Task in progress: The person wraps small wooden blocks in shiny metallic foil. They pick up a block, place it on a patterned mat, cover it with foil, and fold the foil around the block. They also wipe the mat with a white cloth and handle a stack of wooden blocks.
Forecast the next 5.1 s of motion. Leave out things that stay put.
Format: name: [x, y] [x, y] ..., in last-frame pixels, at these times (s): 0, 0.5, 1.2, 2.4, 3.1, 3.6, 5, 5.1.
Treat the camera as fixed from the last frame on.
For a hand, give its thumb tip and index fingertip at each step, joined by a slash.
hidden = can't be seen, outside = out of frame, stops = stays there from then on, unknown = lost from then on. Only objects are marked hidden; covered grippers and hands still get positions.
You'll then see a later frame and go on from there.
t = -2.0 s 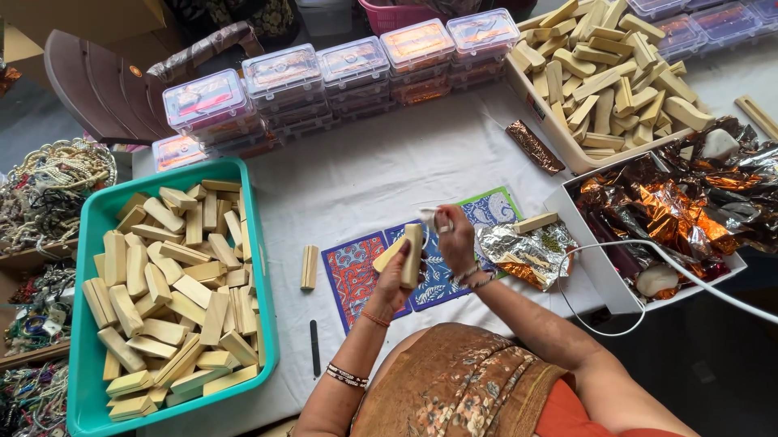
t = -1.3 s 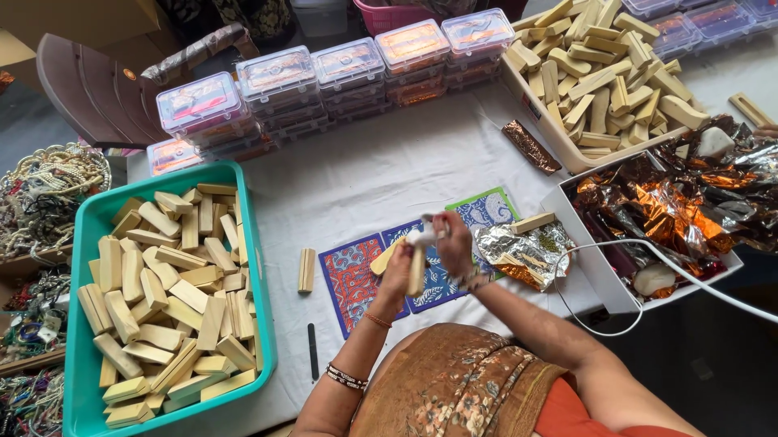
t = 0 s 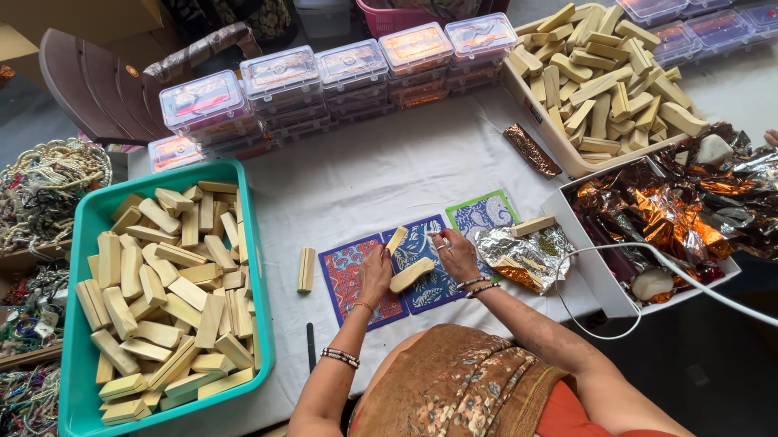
pale wooden block: [412, 274] [412, 274] [412, 274] [412, 274] [412, 274] hidden [409, 252] [413, 263]
pale wooden block: [395, 242] [423, 261] [412, 246] [414, 237] [413, 257] [419, 254] [383, 254] [383, 254]
left hand: [391, 251]/[385, 244] [418, 249]/[430, 250] [415, 265]/[393, 225] [427, 273]/[417, 253] [417, 272]/[411, 260] [417, 269]/[413, 269] [403, 263]/[394, 267] [404, 261]/[407, 270]
right hand: [433, 236]/[438, 240] [424, 227]/[421, 221] [417, 256]/[417, 240] [413, 248]/[412, 239] [418, 242]/[432, 240] [437, 225]/[442, 231] [442, 250]/[439, 236] [428, 252]/[426, 235]

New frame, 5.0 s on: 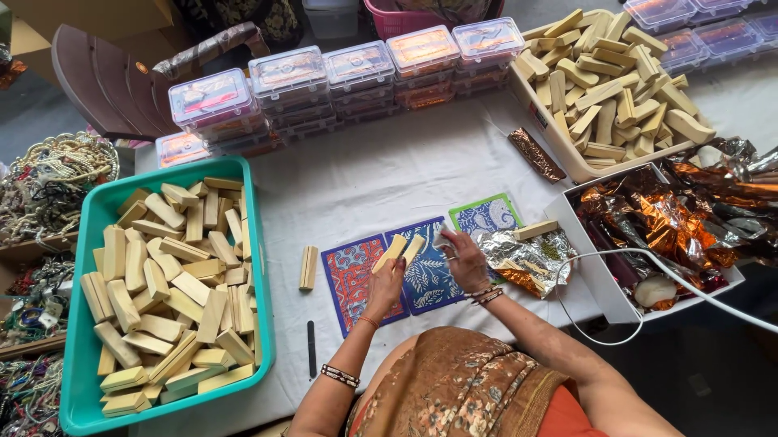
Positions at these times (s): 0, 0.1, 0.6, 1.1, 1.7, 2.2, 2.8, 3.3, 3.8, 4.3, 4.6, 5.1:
pale wooden block: [412, 251] [416, 263] [424, 248] [415, 259] [433, 244] [414, 236] [416, 262] [431, 235] [413, 230] [415, 258] [400, 259] [396, 256]
white cloth: [441, 239] [424, 244] [442, 231] [436, 256] [412, 261] [430, 245] [432, 257] [412, 261] [431, 241] [436, 240] [431, 257] [432, 253]
left hand: [405, 264]/[396, 267] [406, 261]/[409, 271] [420, 251]/[427, 260] [417, 274]/[397, 238] [418, 275]/[418, 272] [426, 273]/[417, 258] [420, 278]/[416, 253] [414, 266]/[414, 267] [425, 262]/[421, 252] [413, 280]/[405, 251] [404, 273]/[390, 258] [398, 274]/[378, 254]
right hand: [444, 252]/[442, 237] [430, 253]/[428, 236] [452, 221]/[443, 225] [427, 266]/[427, 256] [403, 278]/[401, 257] [425, 245]/[421, 240] [430, 269]/[428, 268] [414, 255]/[416, 247] [421, 243]/[424, 229] [425, 242]/[432, 247] [433, 268]/[441, 248] [444, 258]/[443, 248]

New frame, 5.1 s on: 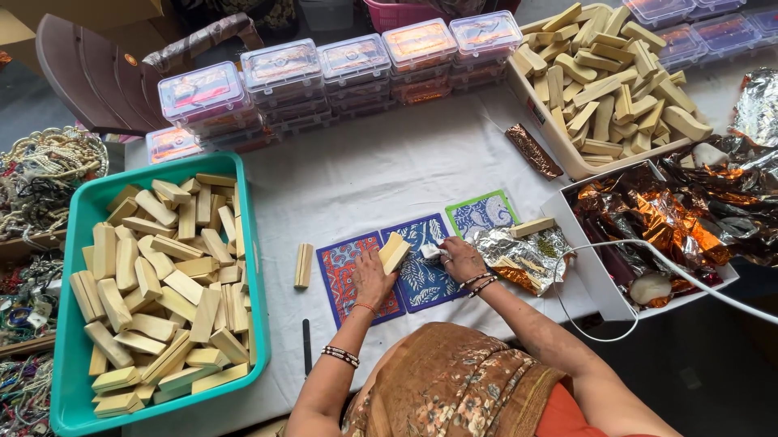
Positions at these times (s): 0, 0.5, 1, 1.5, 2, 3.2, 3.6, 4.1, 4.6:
pale wooden block: [396, 257] [426, 274] [424, 269] [401, 243] hidden [427, 253] [421, 245] [413, 235] [413, 268]
pale wooden block: [389, 248] [419, 275] [417, 269] [390, 243] hidden hidden [393, 262] stops
white cloth: [430, 251] [416, 245] [414, 251] [431, 257] [408, 248] [440, 226] [414, 256] [432, 240] [429, 260]
left hand: [396, 273]/[375, 253] [416, 256]/[429, 260] [422, 255]/[434, 254] [404, 254]/[391, 249] [407, 249]/[410, 253] [417, 269]/[409, 246] [423, 264]/[425, 263] [424, 257]/[405, 236] [419, 281]/[411, 254]
right hand: [442, 257]/[441, 246] [425, 231]/[415, 224] [429, 244]/[418, 232] [437, 260]/[438, 245] [419, 250]/[411, 232] [439, 224]/[445, 222] [416, 255]/[419, 246] [434, 228]/[426, 228] [419, 277]/[415, 265]

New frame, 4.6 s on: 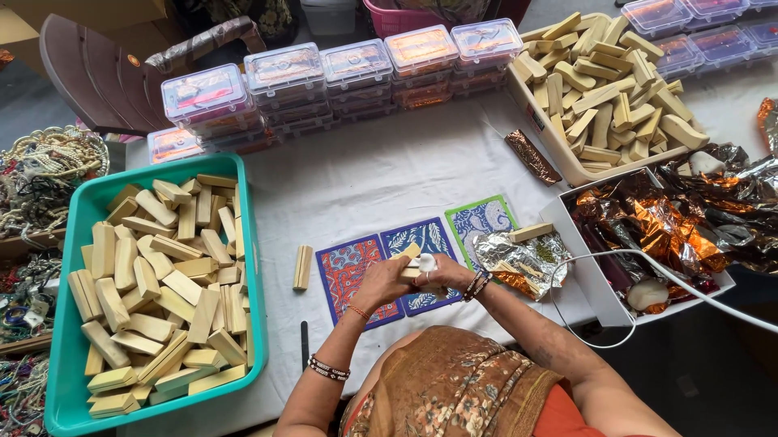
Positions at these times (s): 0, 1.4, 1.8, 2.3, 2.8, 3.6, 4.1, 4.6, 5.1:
pale wooden block: [411, 272] [404, 257] [404, 257] [427, 247] [412, 248] [417, 254] [436, 239] [394, 244] [395, 261]
pale wooden block: [408, 252] [385, 247] stops
white cloth: [427, 263] [431, 264] [431, 264] [413, 260] [431, 249] [439, 234] [405, 252] [437, 266] [449, 266]
left hand: [417, 285]/[409, 258] [383, 257]/[375, 247] [395, 273]/[391, 251] [413, 263]/[422, 265] [424, 269]/[415, 246] [403, 254]/[405, 264] [402, 253]/[413, 265] [385, 252]/[380, 254] [382, 264]/[371, 247]
right hand: [416, 280]/[413, 269] [432, 271]/[436, 256] [434, 271]/[437, 257] [413, 266]/[412, 254] [437, 235]/[428, 234] [423, 239]/[431, 234] [400, 277]/[400, 248] [435, 257]/[439, 250] [531, 248]/[532, 247]

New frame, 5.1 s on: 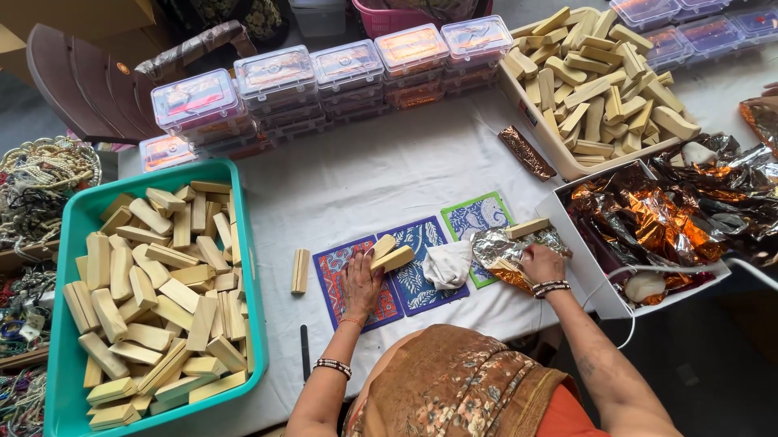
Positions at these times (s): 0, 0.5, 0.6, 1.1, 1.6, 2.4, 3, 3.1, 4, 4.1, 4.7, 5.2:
right hand: [529, 246]/[530, 245] [531, 254]/[526, 244] [529, 254]/[525, 245] [535, 247]/[531, 236] [542, 256]/[538, 250] [547, 251]/[541, 244] [542, 256]/[535, 250] [542, 255]/[534, 249] [508, 239]/[505, 232] [490, 232]/[486, 226] [495, 240]/[488, 244] [440, 283]/[428, 268]

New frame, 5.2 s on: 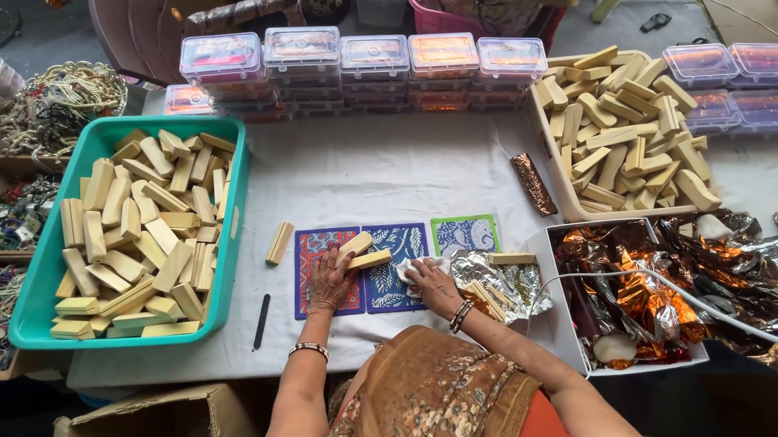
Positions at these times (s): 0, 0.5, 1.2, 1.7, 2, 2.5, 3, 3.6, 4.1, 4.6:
pale wooden block: [370, 259] [392, 259] [417, 244] [411, 259] [426, 272] [418, 255] [410, 240] [418, 268] [412, 247] [406, 227]
white cloth: [417, 272] [420, 244] [429, 252] [420, 259] [432, 249] [404, 268] [419, 247] [433, 241] [399, 249] [420, 240]
left hand: [356, 270]/[351, 250] [381, 265]/[373, 264] [404, 255]/[406, 257] [408, 284]/[414, 246] [412, 283]/[408, 259] [419, 284]/[416, 286] [418, 266]/[403, 245] [418, 281]/[412, 258] [408, 254]/[416, 260] [413, 250]/[392, 221]
right hand: [412, 289]/[405, 271] [421, 255]/[423, 242] [432, 233]/[424, 236] [410, 264]/[416, 267] [430, 243]/[429, 245] [412, 261]/[412, 255] [420, 238]/[420, 222] [427, 235]/[426, 248] [409, 245]/[406, 238] [413, 235]/[412, 221]

